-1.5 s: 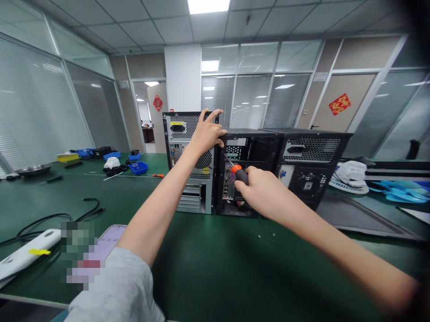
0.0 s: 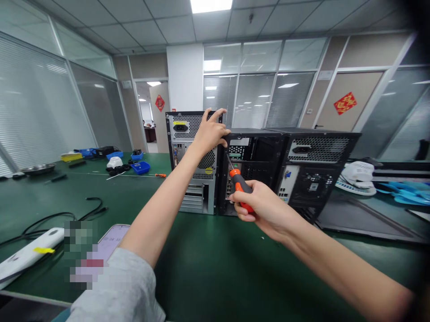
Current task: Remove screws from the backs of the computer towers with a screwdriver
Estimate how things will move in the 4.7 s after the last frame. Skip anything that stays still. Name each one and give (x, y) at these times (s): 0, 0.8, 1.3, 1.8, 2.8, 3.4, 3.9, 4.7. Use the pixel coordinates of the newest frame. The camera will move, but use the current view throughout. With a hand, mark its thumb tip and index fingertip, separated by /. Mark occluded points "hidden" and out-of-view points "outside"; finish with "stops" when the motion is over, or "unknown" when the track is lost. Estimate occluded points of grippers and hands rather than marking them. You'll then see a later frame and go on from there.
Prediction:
orange and black screwdriver: (236, 176) (239, 175) (236, 168) stops
right hand: (227, 198)/(240, 189) (255, 196)/(244, 187) (244, 180)/(235, 181) (239, 176)/(240, 179) (241, 176)/(240, 180) (248, 177)/(241, 181) (242, 179)/(240, 181) (241, 175)/(242, 179)

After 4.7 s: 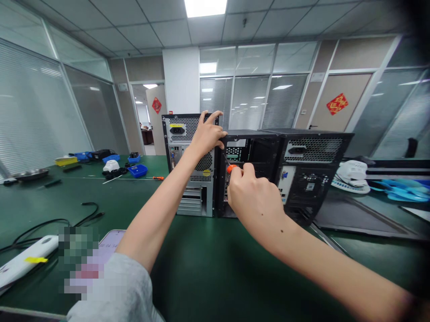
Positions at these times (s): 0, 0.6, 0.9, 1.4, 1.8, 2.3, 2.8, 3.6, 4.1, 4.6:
right hand: (239, 178)/(239, 182) (238, 179)/(239, 183) (234, 181)/(237, 185) (246, 188)/(234, 184) (246, 186)/(238, 186) (241, 185)/(236, 173) (247, 185)/(236, 181) (247, 181)/(241, 179) stops

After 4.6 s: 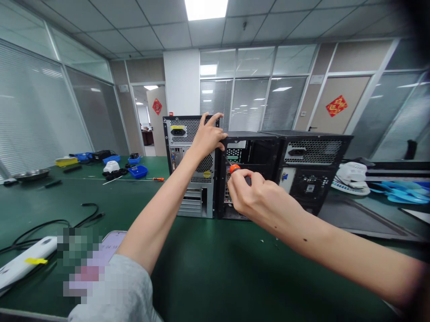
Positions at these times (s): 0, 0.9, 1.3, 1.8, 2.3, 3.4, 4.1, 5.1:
right hand: (247, 183)/(244, 180) (248, 184)/(245, 183) (248, 185)/(250, 188) (246, 184)/(247, 187) (249, 184)/(243, 183) (250, 190)/(234, 178) (251, 189)/(238, 178) (247, 186)/(246, 178)

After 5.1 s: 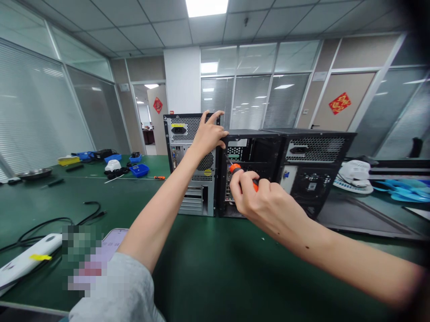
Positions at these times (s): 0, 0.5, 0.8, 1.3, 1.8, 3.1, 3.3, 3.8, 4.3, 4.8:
right hand: (248, 183)/(247, 175) (249, 183)/(252, 178) (248, 184)/(249, 180) (235, 184)/(246, 185) (252, 187)/(242, 178) (243, 184)/(247, 189) (242, 184)/(249, 190) (240, 182)/(246, 189) (243, 183)/(249, 186) (244, 179)/(250, 190)

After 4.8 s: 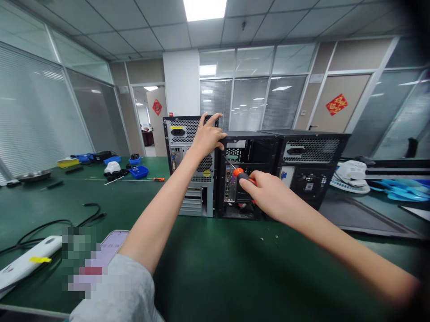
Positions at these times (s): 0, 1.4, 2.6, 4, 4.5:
orange and black screwdriver: (239, 174) (239, 176) (233, 176) stops
right hand: (242, 180)/(248, 190) (243, 175)/(245, 193) (241, 180)/(231, 182) (225, 197)/(237, 196) (231, 185)/(233, 172)

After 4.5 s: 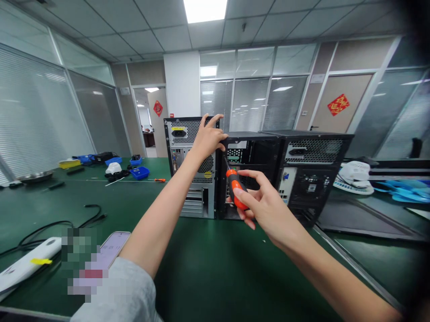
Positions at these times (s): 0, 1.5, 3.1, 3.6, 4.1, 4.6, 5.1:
right hand: (233, 188)/(235, 174) (231, 192)/(238, 181) (237, 193)/(245, 193) (240, 182)/(243, 189) (232, 181)/(246, 191) (247, 176)/(242, 187) (250, 178)/(239, 185)

